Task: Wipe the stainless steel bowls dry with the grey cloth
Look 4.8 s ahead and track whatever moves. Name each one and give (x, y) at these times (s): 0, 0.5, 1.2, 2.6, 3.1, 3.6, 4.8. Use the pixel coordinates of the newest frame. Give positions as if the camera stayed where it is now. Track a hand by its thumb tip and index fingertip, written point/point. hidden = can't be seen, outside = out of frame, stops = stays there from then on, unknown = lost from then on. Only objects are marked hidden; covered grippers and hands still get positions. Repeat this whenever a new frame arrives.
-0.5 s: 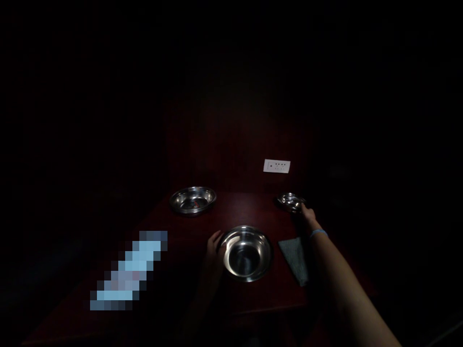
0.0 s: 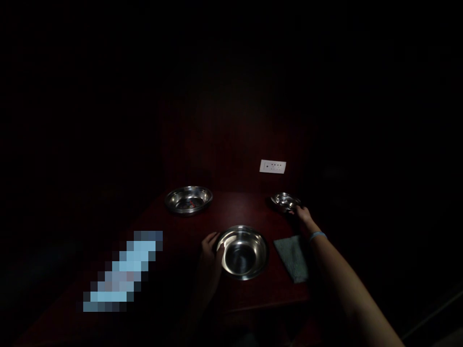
plain stainless steel bowl: (242, 253) (244, 248) (249, 247) (284, 204) hidden hidden hidden
shiny stainless steel bowl: hidden hidden (247, 248) (283, 201) (284, 203) stops

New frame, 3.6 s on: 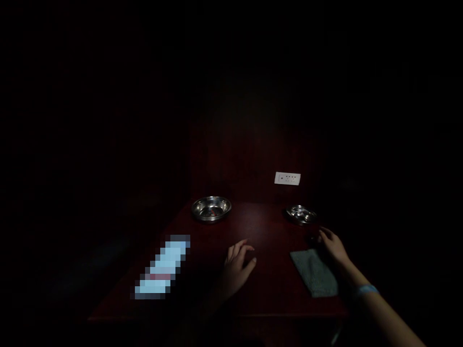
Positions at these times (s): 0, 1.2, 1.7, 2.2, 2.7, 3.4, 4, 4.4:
stainless steel bowl with sticker: (211, 208) (214, 207) (243, 211) (250, 256) (249, 259) (249, 253) (260, 259) hidden
grey cloth: (315, 272) (315, 272) (315, 272) (315, 272) (315, 272) (315, 272) (328, 274) (285, 264)
left hand: (252, 257)/(254, 252) (216, 211)/(213, 212) (247, 219)/(247, 220) (253, 277)/(255, 275) (253, 288)/(255, 280) (232, 252)/(228, 249) (239, 251)/(246, 249) unknown

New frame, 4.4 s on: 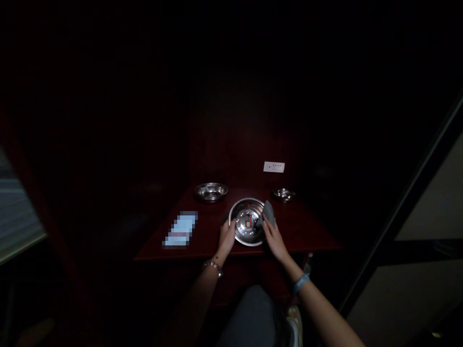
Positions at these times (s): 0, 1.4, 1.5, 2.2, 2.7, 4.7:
right hand: (264, 224)/(263, 216) (265, 215)/(263, 214) (265, 216)/(263, 215) (266, 215)/(264, 214) (268, 216)/(267, 214) (265, 214)/(263, 214)

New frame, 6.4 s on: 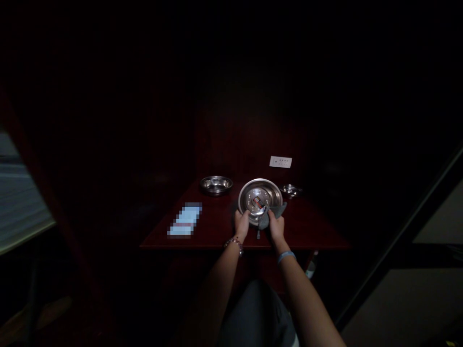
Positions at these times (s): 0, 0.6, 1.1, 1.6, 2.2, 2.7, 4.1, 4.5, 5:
left hand: (250, 212)/(251, 209) (260, 213)/(258, 206) (249, 211)/(248, 210) (260, 211)/(253, 202) (255, 211)/(251, 202) (251, 209)/(251, 205) (251, 209)/(252, 206) (256, 208)/(250, 200) (257, 212)/(254, 203)

